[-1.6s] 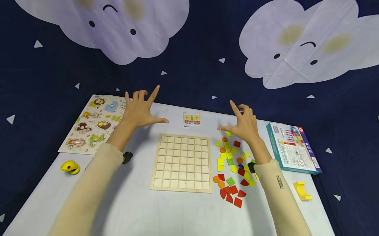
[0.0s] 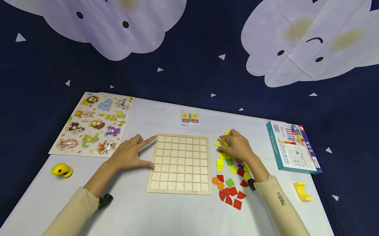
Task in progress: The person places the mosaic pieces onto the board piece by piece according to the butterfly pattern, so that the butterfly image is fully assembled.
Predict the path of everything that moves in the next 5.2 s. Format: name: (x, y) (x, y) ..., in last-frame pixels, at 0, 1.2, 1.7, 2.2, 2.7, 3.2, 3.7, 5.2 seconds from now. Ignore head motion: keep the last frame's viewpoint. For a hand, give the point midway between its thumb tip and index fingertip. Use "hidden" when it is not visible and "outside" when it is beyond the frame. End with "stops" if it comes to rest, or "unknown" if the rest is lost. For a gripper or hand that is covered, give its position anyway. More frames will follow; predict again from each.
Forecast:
yellow quarter-circle tile: (217, 143) (217, 141) (201, 141) (180, 143) (166, 144) (160, 145) stops
right hand: (220, 144) (219, 143) (204, 142) (182, 145) (169, 146) (163, 146) (161, 146) (228, 144)

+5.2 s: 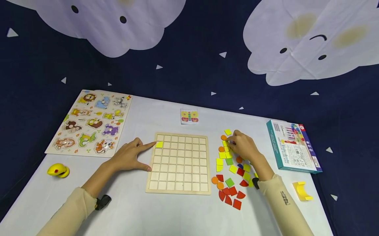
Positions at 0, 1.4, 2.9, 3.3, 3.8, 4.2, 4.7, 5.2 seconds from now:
yellow square tile: (226, 144) (193, 144) (165, 144) stops
right hand: (228, 143) (195, 146) (168, 146) (173, 144) (203, 142) (224, 147) (228, 153) (226, 148)

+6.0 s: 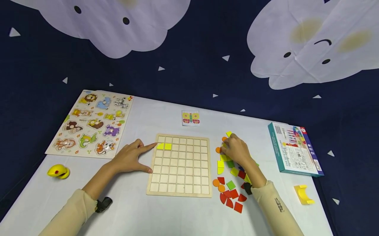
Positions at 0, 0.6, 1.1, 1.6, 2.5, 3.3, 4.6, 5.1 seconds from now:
yellow quarter-circle tile: (213, 147) (203, 145) (183, 145) (173, 146) stops
right hand: (224, 147) (204, 146) (184, 148) (175, 149) (176, 148) (176, 149) (219, 151) (214, 149)

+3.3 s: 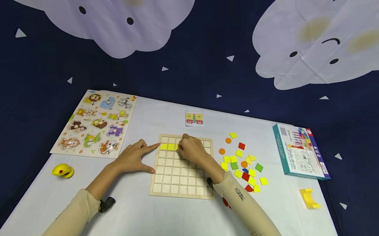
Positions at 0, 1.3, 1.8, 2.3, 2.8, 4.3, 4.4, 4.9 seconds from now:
orange round tile: (221, 151) (222, 151) (217, 149) (200, 148) (187, 149) stops
right hand: (179, 150) (223, 152) (218, 150) (201, 148) (187, 150) (207, 147) (212, 148) (238, 152)

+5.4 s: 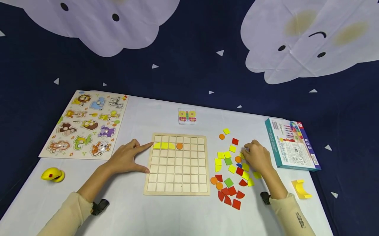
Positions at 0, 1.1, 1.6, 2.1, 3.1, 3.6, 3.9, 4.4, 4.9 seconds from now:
yellow quarter-circle tile: (244, 151) (245, 152) (234, 148) (210, 146) (188, 146) stops
right hand: (245, 149) (249, 155) (236, 150) (213, 148) (190, 147) (188, 147) (188, 147) (189, 147) (214, 134)

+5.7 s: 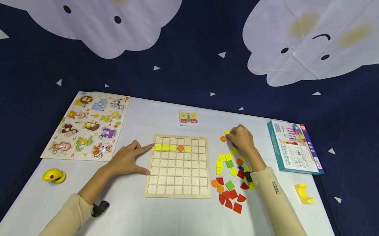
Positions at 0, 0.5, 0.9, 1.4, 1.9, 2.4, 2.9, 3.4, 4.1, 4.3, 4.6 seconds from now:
yellow square tile: (227, 132) (228, 134) (222, 136) (204, 148) (195, 149) stops
right hand: (230, 134) (231, 135) (224, 139) (206, 149) (197, 150) (197, 149) (221, 152) (237, 155) (244, 159) stops

